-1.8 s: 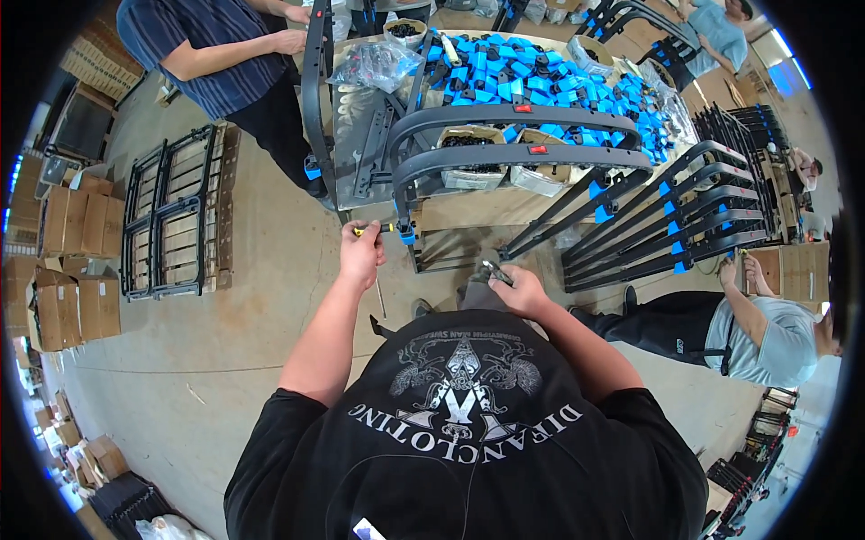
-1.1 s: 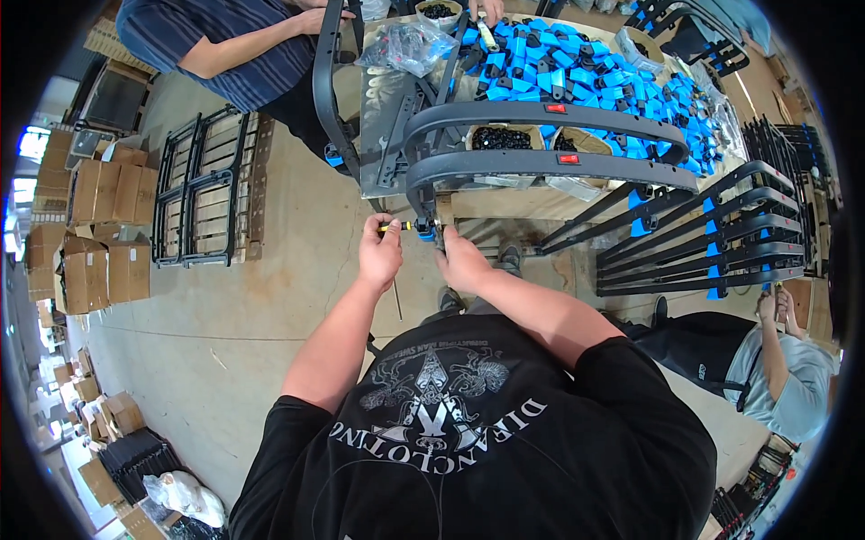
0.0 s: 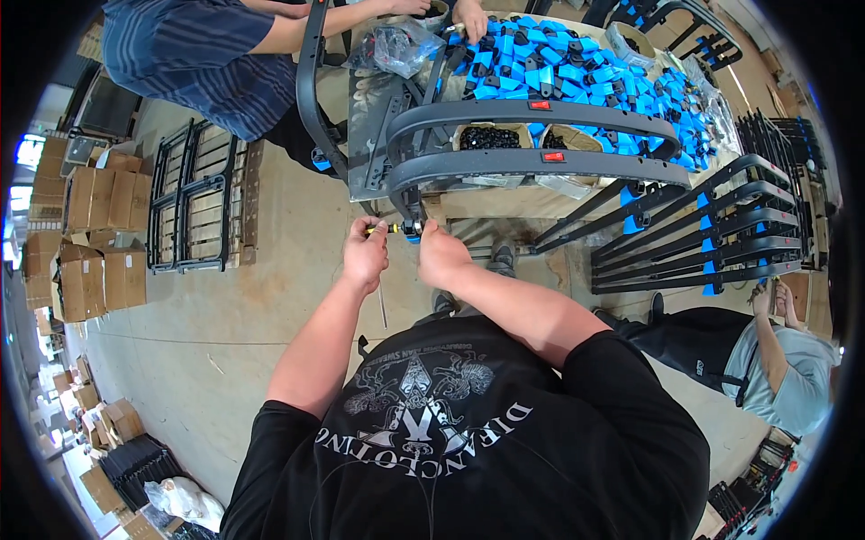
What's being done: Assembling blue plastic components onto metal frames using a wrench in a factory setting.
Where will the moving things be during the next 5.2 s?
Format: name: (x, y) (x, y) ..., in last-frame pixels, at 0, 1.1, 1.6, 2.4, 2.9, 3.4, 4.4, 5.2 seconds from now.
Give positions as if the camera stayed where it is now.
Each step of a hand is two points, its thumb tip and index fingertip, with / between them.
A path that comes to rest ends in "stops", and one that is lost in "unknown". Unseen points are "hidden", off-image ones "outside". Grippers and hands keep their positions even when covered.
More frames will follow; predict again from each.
silver ratchet wrench: (423, 229) (429, 230) (415, 275) (422, 272) (420, 272) (427, 262) (425, 267) (501, 263)
left hand: (385, 225)/(380, 225) (390, 219)/(384, 224) (385, 221)/(379, 226) (385, 221)/(381, 226) (384, 223)/(380, 226) (388, 223)/(383, 226) (391, 262)/(385, 265) (404, 232)/(392, 234)
right hand: (429, 253)/(433, 236) (423, 257)/(431, 256) (412, 254)/(416, 262) (412, 256)/(419, 264) (408, 270)/(413, 273) (414, 269)/(423, 265) (408, 283)/(415, 281) (490, 266)/(491, 262)

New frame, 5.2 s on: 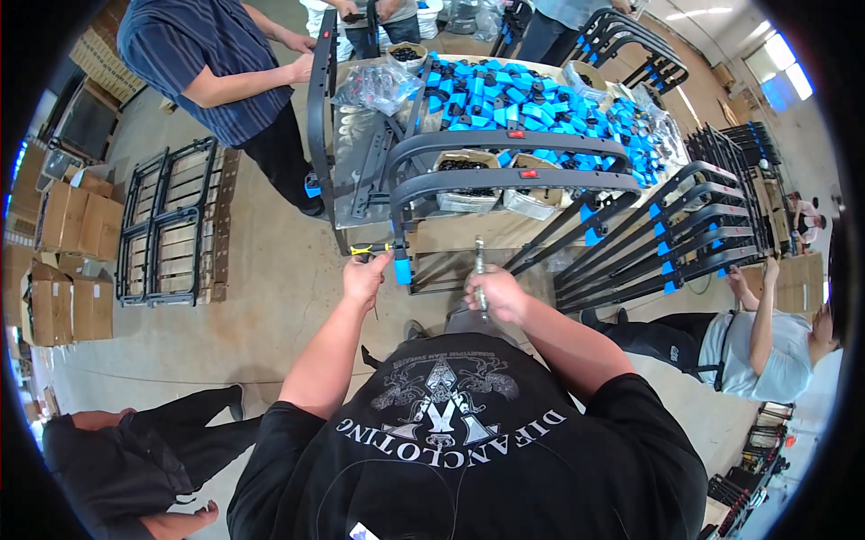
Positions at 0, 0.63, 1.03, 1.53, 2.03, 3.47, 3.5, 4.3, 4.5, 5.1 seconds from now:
yellow and black T-handle hex key: (368, 252) (391, 282) (610, 248) (616, 254) (607, 228) (603, 235) (603, 235) (605, 235) (603, 237) (607, 229)
silver ratchet wrench: (480, 279) (550, 272) (597, 242) (569, 250) (584, 262) (590, 266) (589, 266) (597, 246) (576, 240) (581, 268)
left hand: (390, 254)/(379, 257) (393, 293)/(392, 293) (609, 266)/(599, 258) (581, 246)/(567, 232) (598, 244)/(582, 236) (601, 249)/(589, 245) (601, 250)/(589, 245) (604, 245)/(602, 250) (589, 264)/(579, 262) (592, 262)/(589, 263)
right hand: (471, 282)/(471, 279) (550, 284)/(549, 274) (604, 243)/(590, 250) (616, 253)/(612, 248) (614, 220)/(603, 230) (609, 225)/(596, 234) (609, 225)/(596, 234) (610, 222)/(601, 234) (607, 224)/(599, 235) (601, 229)/(598, 239)

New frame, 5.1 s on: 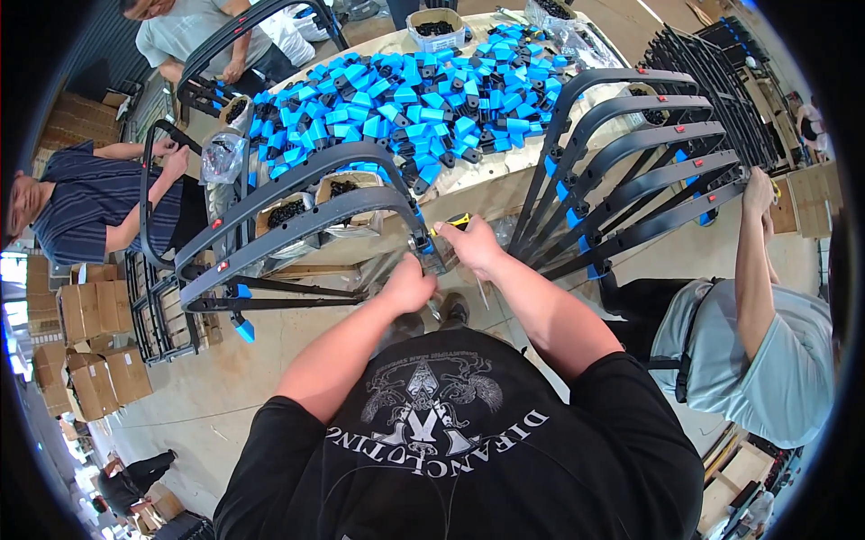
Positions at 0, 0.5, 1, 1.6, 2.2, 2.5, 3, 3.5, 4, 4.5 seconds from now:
yellow and black T-handle hex key: (458, 224) (467, 225) (461, 223) (461, 224) (464, 228) (464, 230) (458, 227) (361, 222) (276, 222) (276, 222)
silver ratchet wrench: (424, 283) (432, 272) (427, 271) (431, 285) (436, 282) (435, 281) (338, 260) hidden hidden hidden
black metal frame with blue fittings and red reflector: (268, 243) (268, 243) (268, 243) (268, 243) (268, 243) (268, 243) (268, 243) (268, 243) (268, 243) (303, 232)
left hand: (439, 273)/(440, 273) (439, 264)/(445, 266) (437, 274)/(433, 274) (438, 266)/(435, 270) (439, 269)/(424, 267) (440, 270)/(423, 265) (348, 274)/(344, 267) (297, 276)/(290, 267) (269, 335)/(263, 327) (267, 302)/(265, 303)
right hand: (442, 229)/(450, 239) (443, 226)/(451, 238) (442, 227)/(454, 237) (442, 227)/(457, 235) (449, 256)/(456, 262) (456, 272)/(466, 268) (448, 237)/(465, 206) (415, 298)/(419, 281) (326, 263)/(335, 252) (434, 236)/(455, 231)

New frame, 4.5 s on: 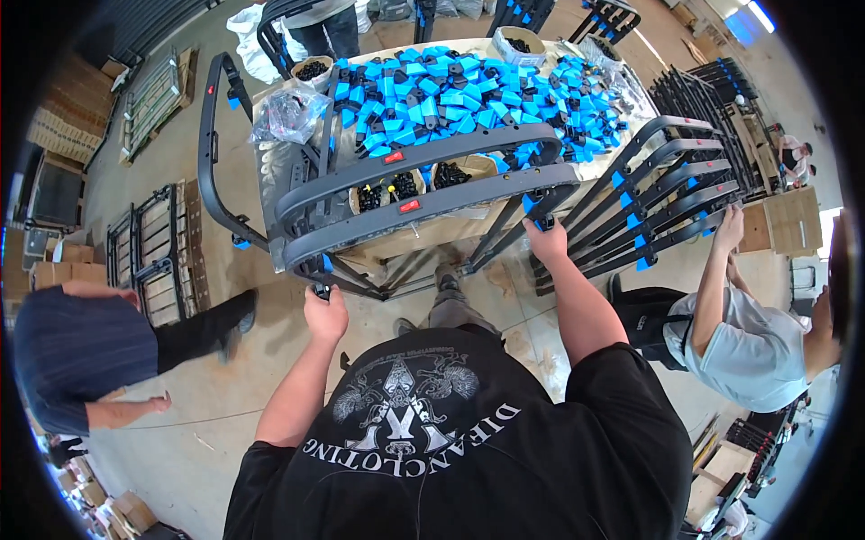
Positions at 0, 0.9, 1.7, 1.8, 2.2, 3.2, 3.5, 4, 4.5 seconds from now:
black metal frame with blue fittings and red reflector: (426, 204) (420, 217) (423, 225) (420, 225) (413, 232) (427, 212) (422, 202) stops
black metal frame with blue fittings and red reflector: (210, 105) (210, 105) (210, 105) (210, 105) (210, 105) (210, 105) (210, 105) (212, 104) (148, 243)
left hand: (334, 288)/(326, 291) (331, 305)/(327, 308) (334, 303)/(333, 310) (333, 303)/(332, 309) (331, 307)/(328, 310) (347, 291)/(326, 280) (331, 292)/(314, 275) (223, 165)/(221, 174) (204, 312)/(209, 318)
right hand: (523, 224)/(535, 222) (534, 236)/(529, 237) (526, 241)/(540, 232) (524, 235)/(540, 226) (519, 248)/(523, 231) (472, 290)/(476, 273) (463, 141)/(476, 114) (462, 146)/(475, 126) (459, 143)/(472, 122)

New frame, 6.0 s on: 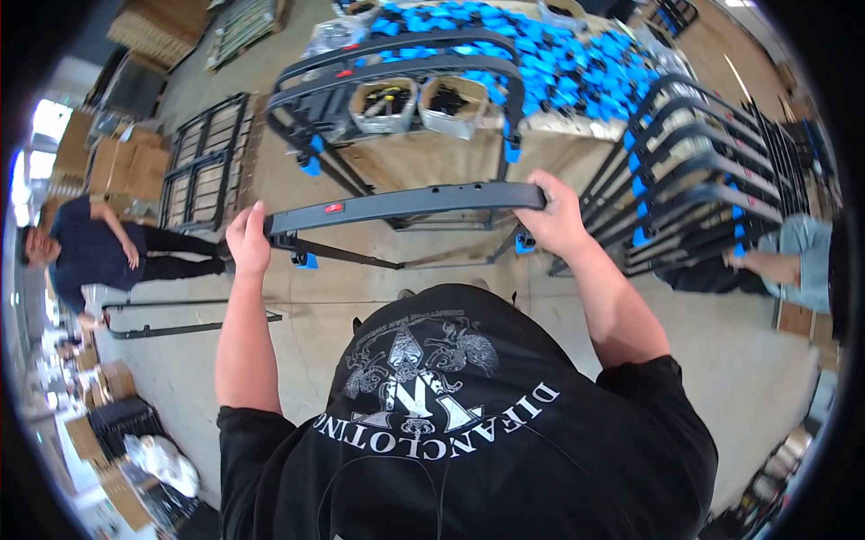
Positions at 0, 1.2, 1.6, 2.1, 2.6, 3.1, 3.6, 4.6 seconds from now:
yellow and black T-handle hex key: (388, 97) (388, 97) (388, 97) (388, 97) (354, 168) (274, 208) (280, 189) (282, 188)
silver ratchet wrench: hidden hidden hidden hidden (372, 187) (438, 196) (405, 225) (312, 212)
black metal frame with blue fittings and red reflector: (378, 205) (390, 121) (376, 115) (367, 121) stops
left hand: (256, 200)/(261, 215) (280, 112)/(277, 134) (282, 116)/(280, 133) (281, 123)/(278, 138) (290, 168)/(278, 152) (281, 205)/(279, 205) (283, 180)/(285, 188) (293, 178)/(290, 184)
right hand: (516, 206)/(524, 195) (507, 124)/(523, 111) (402, 148)/(422, 145) (370, 116)/(378, 108) (368, 202)/(372, 199) (427, 209)/(430, 201) (397, 239)/(407, 229) (313, 198)/(319, 195)

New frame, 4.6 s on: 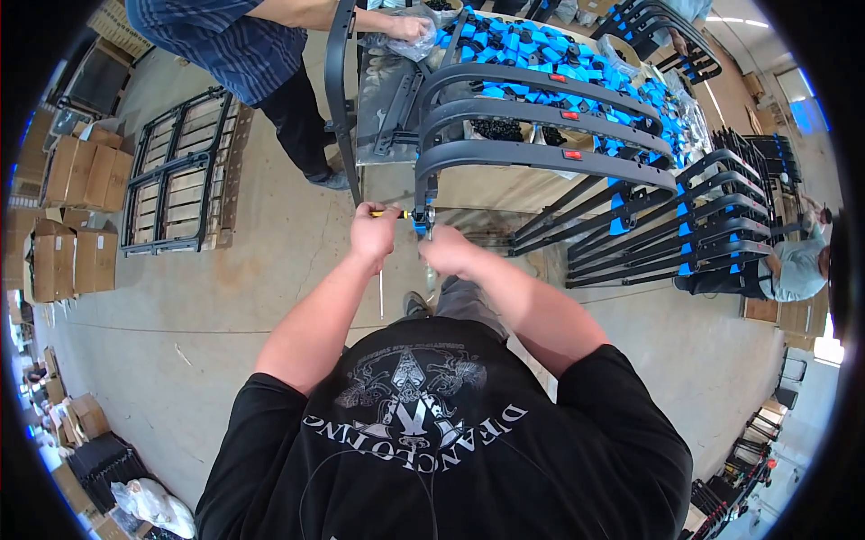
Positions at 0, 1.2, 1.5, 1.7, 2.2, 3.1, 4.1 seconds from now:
silver ratchet wrench: (430, 250) (438, 223) (436, 222) (428, 264) (429, 264) (436, 248) (432, 258)
left hand: (398, 203)/(388, 209) (405, 204)/(389, 212) (405, 206)/(388, 212) (404, 205)/(388, 212) (396, 210)/(381, 218) (402, 212)/(387, 219) (405, 255)/(391, 245)
right hand: (433, 233)/(437, 229) (428, 232)/(435, 236) (428, 232)/(434, 233) (426, 237)/(427, 244) (415, 252)/(416, 259) (427, 247)/(438, 239) (419, 254)/(424, 253)

